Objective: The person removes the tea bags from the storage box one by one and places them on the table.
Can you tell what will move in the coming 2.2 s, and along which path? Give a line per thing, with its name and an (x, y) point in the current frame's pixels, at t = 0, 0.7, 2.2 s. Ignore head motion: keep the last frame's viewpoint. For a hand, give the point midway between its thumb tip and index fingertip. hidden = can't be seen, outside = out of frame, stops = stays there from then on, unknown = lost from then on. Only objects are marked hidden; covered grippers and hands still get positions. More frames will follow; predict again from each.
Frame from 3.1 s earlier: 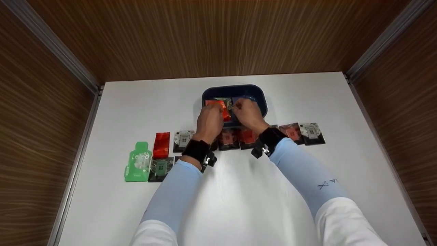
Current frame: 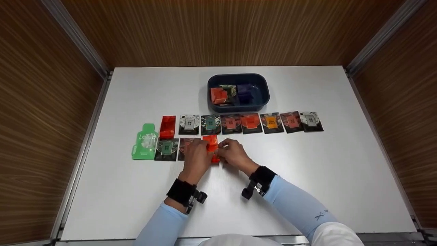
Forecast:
shiny red tea packet: hidden (208, 145) (211, 154)

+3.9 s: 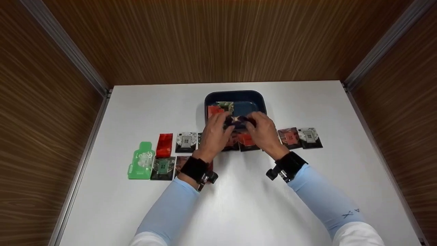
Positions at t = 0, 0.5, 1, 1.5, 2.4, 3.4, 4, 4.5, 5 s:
dark purple tea packet: hidden (235, 141) (238, 152) (237, 146) (232, 142) (228, 155) (226, 170) stops

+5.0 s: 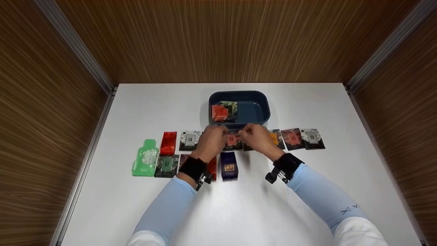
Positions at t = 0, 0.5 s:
left hand: (230, 132) (232, 117)
right hand: (245, 133) (238, 116)

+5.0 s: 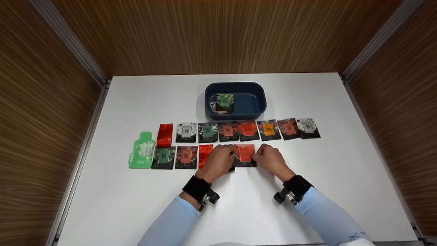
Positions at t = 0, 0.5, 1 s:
left hand: (239, 152) (232, 131) (229, 106)
right hand: (259, 154) (250, 126) (235, 100)

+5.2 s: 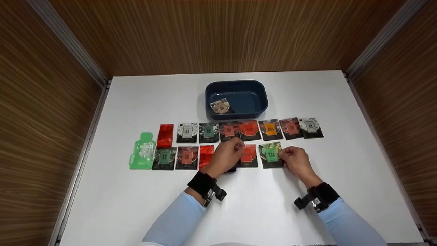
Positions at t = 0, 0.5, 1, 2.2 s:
left hand: (247, 147) (245, 148) (241, 140) (224, 103)
right hand: (283, 151) (282, 151) (274, 140) (228, 102)

